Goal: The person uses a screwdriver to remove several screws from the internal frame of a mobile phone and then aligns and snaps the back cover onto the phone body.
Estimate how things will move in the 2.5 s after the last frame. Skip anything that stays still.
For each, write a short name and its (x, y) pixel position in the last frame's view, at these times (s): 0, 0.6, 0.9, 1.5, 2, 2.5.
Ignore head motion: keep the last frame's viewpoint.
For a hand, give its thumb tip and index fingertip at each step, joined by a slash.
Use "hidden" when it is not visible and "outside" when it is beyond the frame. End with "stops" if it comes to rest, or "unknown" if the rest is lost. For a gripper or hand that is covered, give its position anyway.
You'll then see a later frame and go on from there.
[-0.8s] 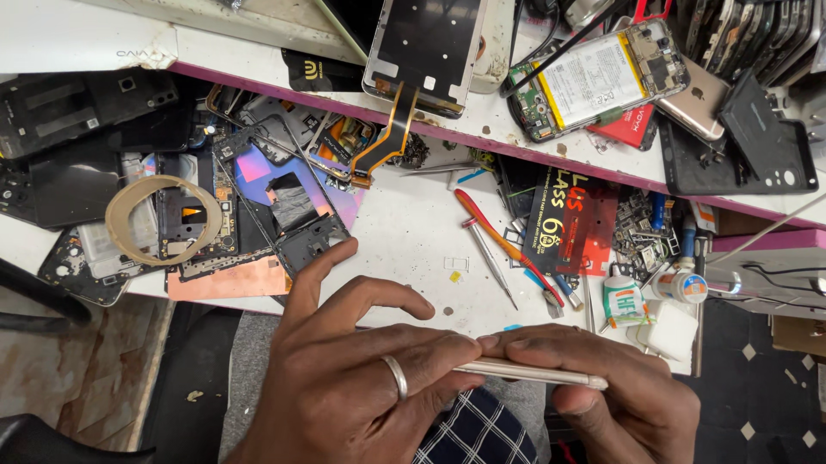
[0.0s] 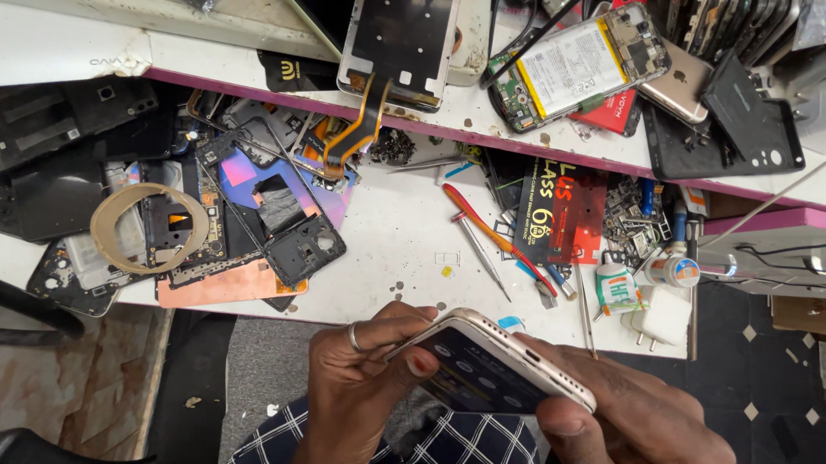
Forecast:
gold smartphone: (490, 371) (496, 385) (487, 387) (457, 365) (476, 313) (465, 318)
left hand: (428, 358)/(430, 330) (453, 386)/(449, 356) (449, 385)/(445, 357) (442, 402)/(436, 376) (404, 354)/(389, 338) (397, 340)/(379, 269)
right hand: (549, 390)/(539, 337) (516, 383)/(515, 350) (504, 401)/(504, 351) (603, 431)/(508, 354) (539, 374)/(517, 318) (532, 378)/(525, 334)

